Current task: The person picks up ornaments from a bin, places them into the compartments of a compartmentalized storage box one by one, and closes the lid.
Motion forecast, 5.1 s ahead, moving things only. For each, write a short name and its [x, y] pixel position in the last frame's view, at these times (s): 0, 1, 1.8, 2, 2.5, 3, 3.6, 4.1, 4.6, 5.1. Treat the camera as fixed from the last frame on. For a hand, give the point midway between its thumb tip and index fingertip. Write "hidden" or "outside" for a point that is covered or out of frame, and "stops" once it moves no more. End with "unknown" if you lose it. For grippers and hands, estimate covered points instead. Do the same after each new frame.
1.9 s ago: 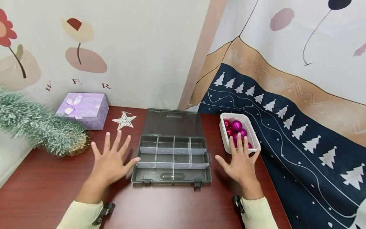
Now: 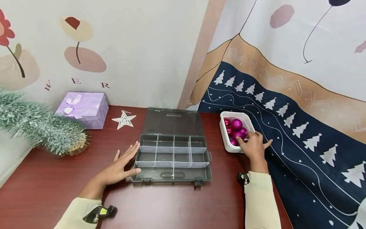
magenta glitter ball ornament: [238, 135] [238, 134] [238, 132] [237, 128] [233, 125] [219, 127] [196, 125] [176, 123] [164, 130] [153, 135]
right hand: [238, 136] [235, 136] [236, 133] [236, 130] [231, 123] [218, 126] [192, 123] [172, 122] [159, 130] [148, 135]

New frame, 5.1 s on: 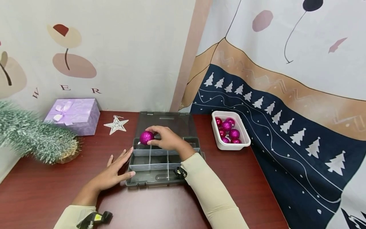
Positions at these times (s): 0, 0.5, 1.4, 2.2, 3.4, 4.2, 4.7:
magenta glitter ball ornament: [146, 137] [143, 142] [143, 144] stops
right hand: [141, 138] [137, 142] [138, 142] [145, 138] [186, 133] [214, 126] [221, 123]

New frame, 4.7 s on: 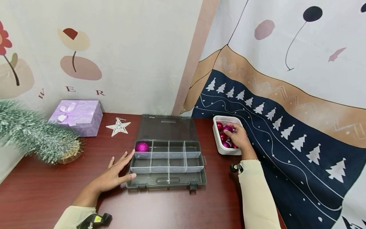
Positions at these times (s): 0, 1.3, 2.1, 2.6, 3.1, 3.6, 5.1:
magenta glitter ball ornament: [228, 130] [228, 130] [228, 129] [227, 127] [224, 126] [212, 127] [180, 129]
right hand: [222, 127] [223, 128] [224, 128] [224, 124] [221, 124] [209, 127] [177, 130]

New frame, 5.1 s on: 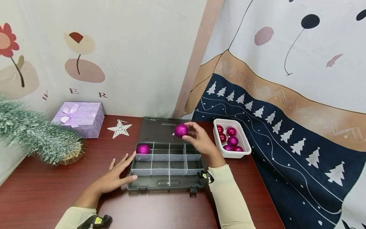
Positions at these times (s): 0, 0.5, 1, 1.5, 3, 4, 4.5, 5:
magenta glitter ball ornament: [181, 131] [171, 137] [167, 140] [164, 142] [162, 149] stops
right hand: [178, 132] [168, 135] [163, 139] [160, 141] [158, 146] [176, 138] [193, 135] [211, 137]

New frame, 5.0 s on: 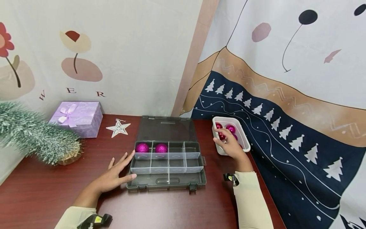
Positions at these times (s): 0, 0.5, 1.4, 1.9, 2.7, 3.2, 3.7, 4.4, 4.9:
magenta glitter ball ornament: [227, 145] [227, 145] [226, 145] [226, 145] [228, 142] [226, 133] [222, 130] [203, 133] [192, 133]
right hand: [210, 135] [220, 136] [222, 144] [222, 145] [223, 139] [224, 130] [221, 127] [200, 132] [189, 133]

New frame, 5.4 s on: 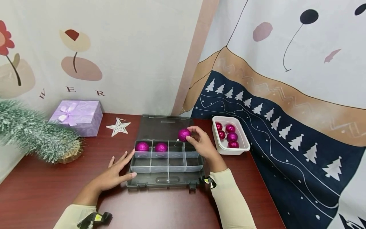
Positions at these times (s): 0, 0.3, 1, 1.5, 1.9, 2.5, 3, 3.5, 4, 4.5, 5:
magenta glitter ball ornament: [184, 135] [181, 136] [178, 140] [177, 144] [176, 145] stops
right hand: [182, 134] [179, 134] [174, 138] [174, 141] [173, 144] [174, 146] [176, 144] [178, 138] [190, 132] [206, 132] [221, 132]

